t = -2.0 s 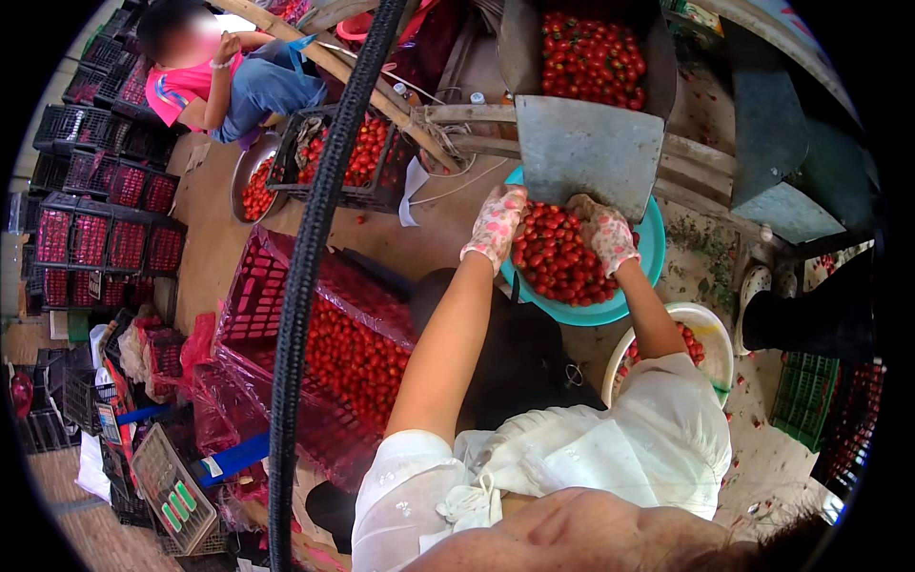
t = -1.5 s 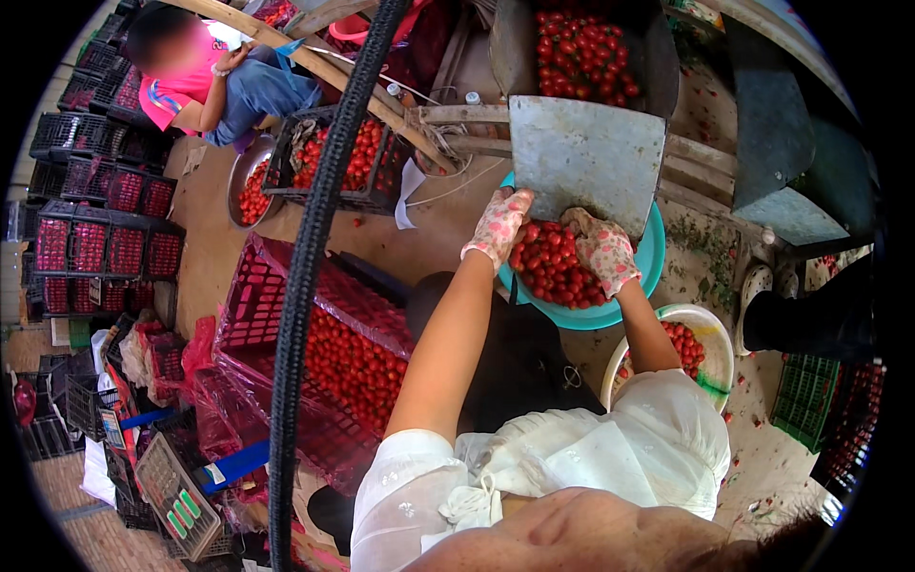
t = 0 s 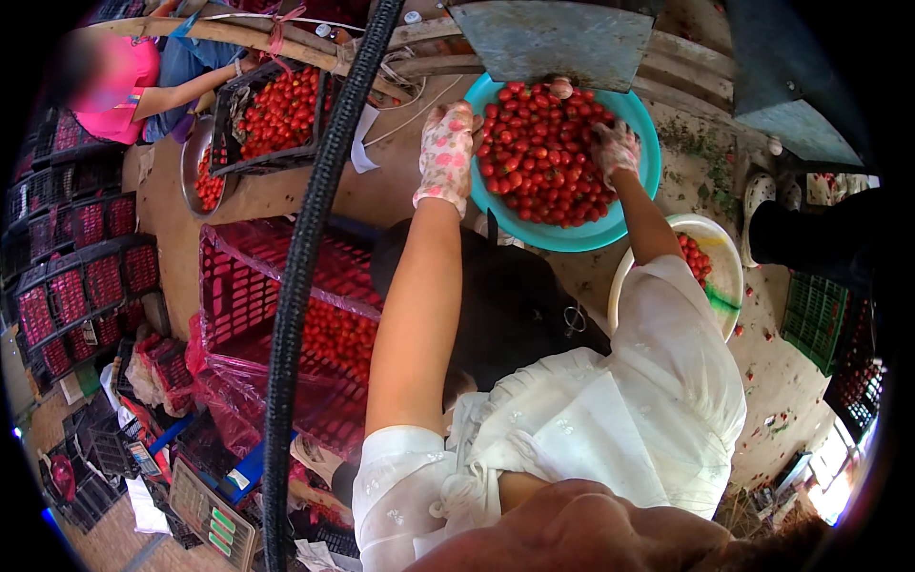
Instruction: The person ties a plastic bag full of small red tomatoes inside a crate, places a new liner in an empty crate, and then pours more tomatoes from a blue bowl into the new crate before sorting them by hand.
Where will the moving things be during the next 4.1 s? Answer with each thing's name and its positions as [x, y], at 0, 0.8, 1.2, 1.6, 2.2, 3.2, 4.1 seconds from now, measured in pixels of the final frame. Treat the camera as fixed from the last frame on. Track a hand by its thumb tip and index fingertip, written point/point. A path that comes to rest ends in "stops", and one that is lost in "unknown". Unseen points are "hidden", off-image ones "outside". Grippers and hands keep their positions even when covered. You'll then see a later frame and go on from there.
left hand: [467, 102]/[448, 101] [453, 109]/[460, 113] [455, 107]/[459, 108] [516, 182]/[517, 181] [516, 154]/[507, 158] [480, 110]/[470, 118] [474, 113]/[470, 115]
right hand: [596, 141]/[596, 126] [595, 162]/[593, 153] [582, 129]/[574, 120] [552, 185]/[546, 174] [572, 100]/[565, 80] [560, 134]/[549, 114] [542, 154]/[534, 136]

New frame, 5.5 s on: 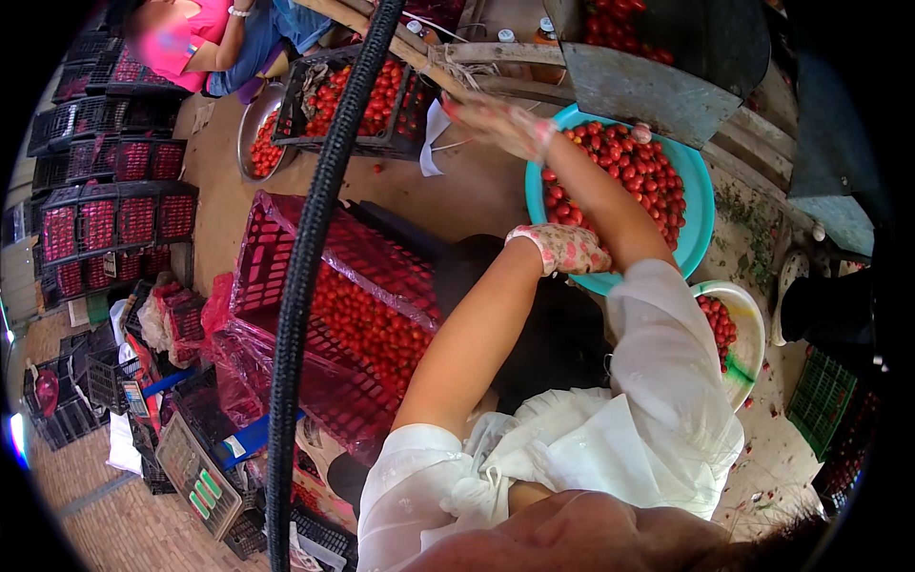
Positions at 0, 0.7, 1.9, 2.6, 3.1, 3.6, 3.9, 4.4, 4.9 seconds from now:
few small red tomatoes: hidden hidden hidden hidden hidden [571, 211] [493, 146] hidden hidden
left hand: [597, 265]/[596, 265] [608, 244]/[592, 242] [605, 202]/[588, 206] [561, 153]/[567, 150] [363, 382]/[363, 363] [373, 390]/[375, 377] [373, 394]/[376, 380] [386, 384]/[389, 371] [383, 369]/[384, 354]
right hand: [471, 123]/[454, 109] [603, 197]/[605, 183] [666, 144]/[672, 145] [625, 193]/[626, 189] [608, 201]/[613, 191] [568, 207]/[577, 217] [484, 134]/[484, 136] [440, 93]/[435, 84] [576, 265]/[573, 238]

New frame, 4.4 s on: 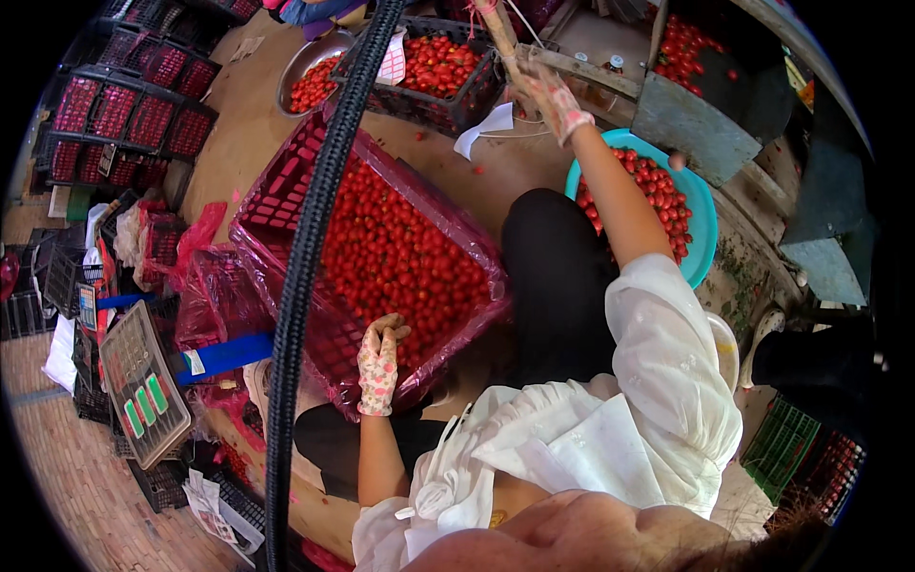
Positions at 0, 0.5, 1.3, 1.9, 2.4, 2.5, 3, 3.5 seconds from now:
left hand: [390, 329]/[395, 318] [393, 311]/[396, 297] [578, 143]/[576, 135] [568, 158]/[562, 154] [416, 277]/[421, 261] [423, 331]/[429, 315] [434, 333]/[439, 325] [464, 218]/[463, 195]
right hand: [522, 76]/[514, 70] [585, 263]/[587, 237] [639, 236]/[639, 225] [612, 176]/[612, 162] [601, 169]/[612, 162] [576, 175]/[581, 166] [551, 166]/[546, 149] [693, 267]/[715, 264]

